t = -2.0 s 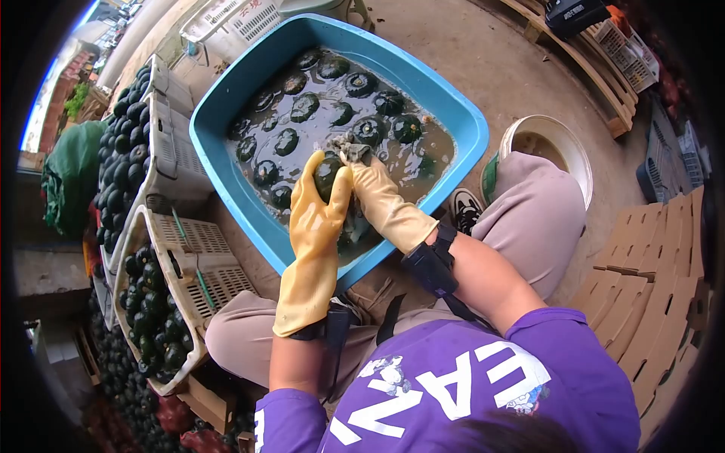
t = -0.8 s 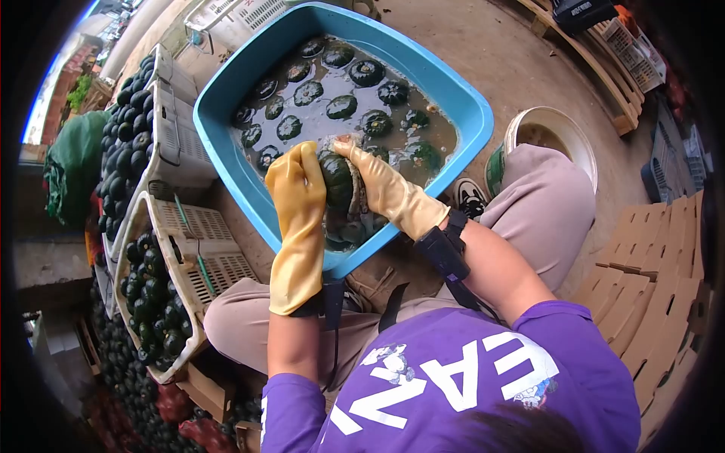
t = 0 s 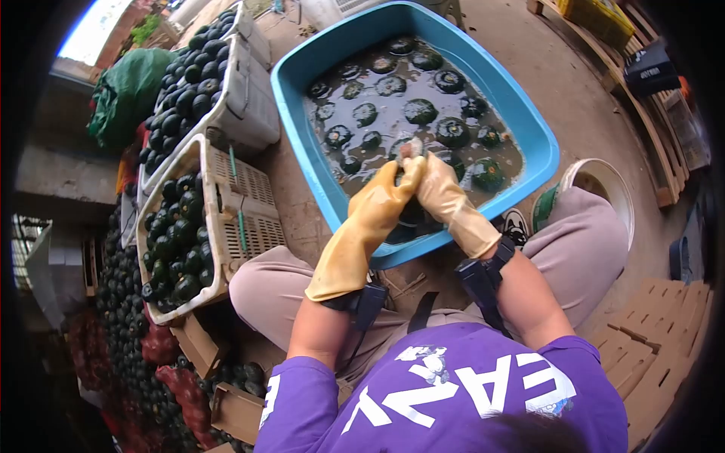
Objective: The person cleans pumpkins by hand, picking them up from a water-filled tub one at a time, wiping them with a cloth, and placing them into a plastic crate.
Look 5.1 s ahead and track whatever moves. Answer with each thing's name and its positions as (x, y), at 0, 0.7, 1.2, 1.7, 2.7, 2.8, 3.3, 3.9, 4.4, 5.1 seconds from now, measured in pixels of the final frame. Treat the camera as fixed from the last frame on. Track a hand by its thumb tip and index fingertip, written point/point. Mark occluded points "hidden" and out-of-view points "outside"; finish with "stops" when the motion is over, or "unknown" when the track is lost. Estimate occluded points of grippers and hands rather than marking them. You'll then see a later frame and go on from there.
grey-green wiping cloth: (410, 151) (481, 156) (533, 129) (456, 124) (409, 149) (427, 139) (442, 190) (412, 164) (400, 170) (400, 156)
small dark green pumpkin: hidden (395, 225) (416, 187) (433, 154) (406, 179) (421, 191) (417, 177) (393, 187) (386, 197) (404, 201)
left hand: (414, 177)/(409, 171) (179, 168)/(193, 157) (455, 187)/(460, 166) (446, 142)/(447, 127) (413, 152)/(413, 152) (411, 153)/(422, 160) (396, 131)/(407, 139) (412, 196)/(391, 153) (385, 162)/(396, 153) (387, 172)/(405, 173)
right hand: (405, 158)/(406, 157) (515, 110)/(498, 111) (551, 118)/(558, 92) (443, 120)/(442, 109) (416, 156)/(411, 150) (423, 154)/(415, 156) (434, 138)/(413, 143) (409, 160)/(404, 154) (391, 175)/(398, 153) (402, 163)/(397, 164)

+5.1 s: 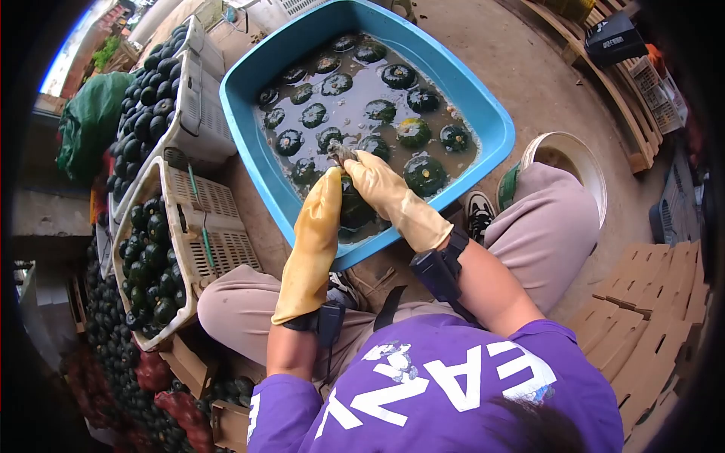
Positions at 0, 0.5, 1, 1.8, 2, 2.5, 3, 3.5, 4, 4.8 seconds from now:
grey-green wiping cloth: (343, 155) (362, 150) (333, 170) (400, 193) (410, 194) (417, 176) (407, 179) (357, 144) (371, 150) (354, 121)
green pumpkin with yellow patch: hidden hidden hidden (357, 219) (357, 219) (357, 219) (353, 191) (349, 161) (359, 154) (336, 150)
left hand: (328, 174)/(349, 172) (316, 173)/(334, 163) (308, 186)/(325, 168) (99, 248)/(106, 233) (205, 163)/(205, 147) (333, 164)/(332, 135) (342, 186)/(343, 182) (340, 142)/(350, 136) (351, 137)/(359, 132) (318, 124)/(332, 121)
right hand: (345, 163)/(342, 163) (364, 157)/(365, 152) (318, 197)/(312, 166) (382, 186)/(387, 144) (418, 204)/(413, 186) (414, 176)/(415, 157) (403, 172)/(399, 171) (346, 131)/(353, 133) (368, 141)/(370, 138) (345, 123)/(346, 120)

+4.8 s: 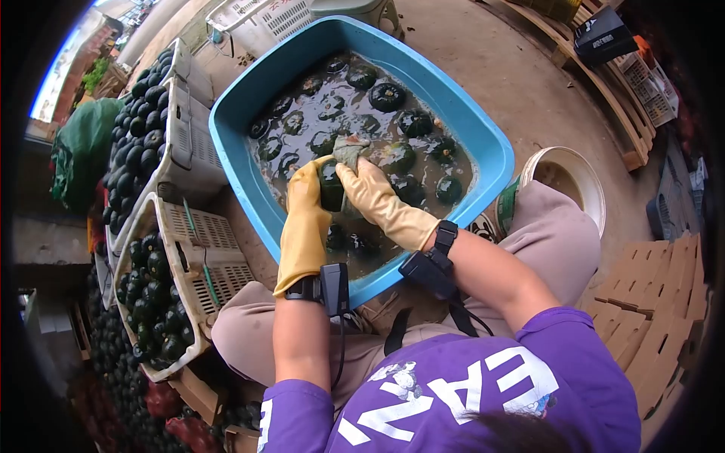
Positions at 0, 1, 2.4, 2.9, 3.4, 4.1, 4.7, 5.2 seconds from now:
grey-green wiping cloth: (350, 156) (355, 163) (346, 199) (354, 182) (341, 160) (347, 177) (351, 213) (343, 177)
green pumpkin with yellow patch: (333, 185) (325, 184) (330, 207) (335, 197) (310, 194) (326, 210) (329, 217) (310, 222)
left hand: (313, 161)/(327, 156) (346, 201)/(323, 163) (314, 183)/(327, 175) (321, 187)/(323, 163) (335, 209)/(315, 178) (316, 205)/(312, 188) (287, 192)/(297, 181) (263, 220)/(307, 191)
right hand: (341, 161)/(342, 155) (334, 161)/(346, 175) (337, 162)/(322, 169) (345, 156)/(325, 169) (328, 172)/(325, 167) (327, 181)/(321, 180) (325, 182)/(306, 204) (328, 180)/(326, 187)

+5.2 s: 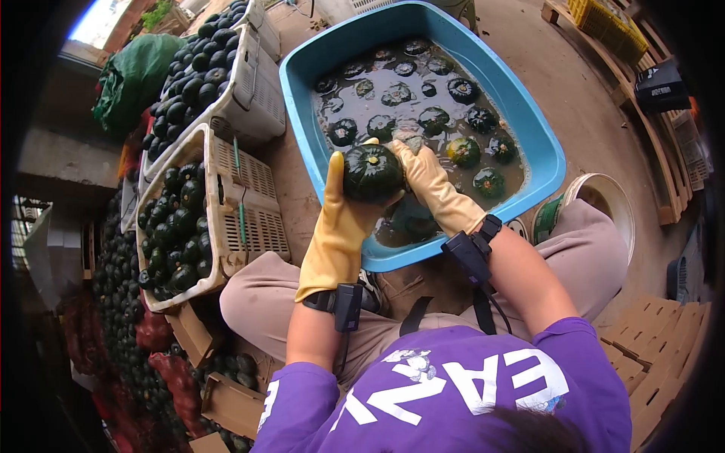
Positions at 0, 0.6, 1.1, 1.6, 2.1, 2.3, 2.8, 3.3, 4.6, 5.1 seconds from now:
grey-green wiping cloth: (409, 143) (404, 214) (449, 186) (463, 176) (436, 168) (393, 151) (385, 146) (386, 156) (420, 136) (416, 176)
green pumpkin with yellow patch: (372, 173) (146, 214) hidden hidden hidden hidden hidden hidden hidden hidden
small dark green pumpkin: hidden hidden hidden hidden (414, 164) (399, 179) (395, 178) (380, 185) (408, 174) (269, 168)
left hand: (331, 156)/(377, 143) (166, 216)/(158, 210) (330, 119)/(331, 108) (395, 203)/(381, 184) (408, 132)/(411, 130) (388, 139)/(398, 143) (393, 145)/(401, 142) (385, 169)/(376, 157) (419, 189)/(425, 158) (237, 170)/(275, 157)
right hand: (395, 141)/(389, 149) (383, 200)/(389, 201) (456, 164)/(461, 164) (450, 161)/(451, 163) (423, 133)/(416, 134) (401, 153)/(392, 144) (394, 154)/(390, 146) (382, 170)/(384, 141) (410, 135)/(403, 141) (412, 138)/(414, 145)

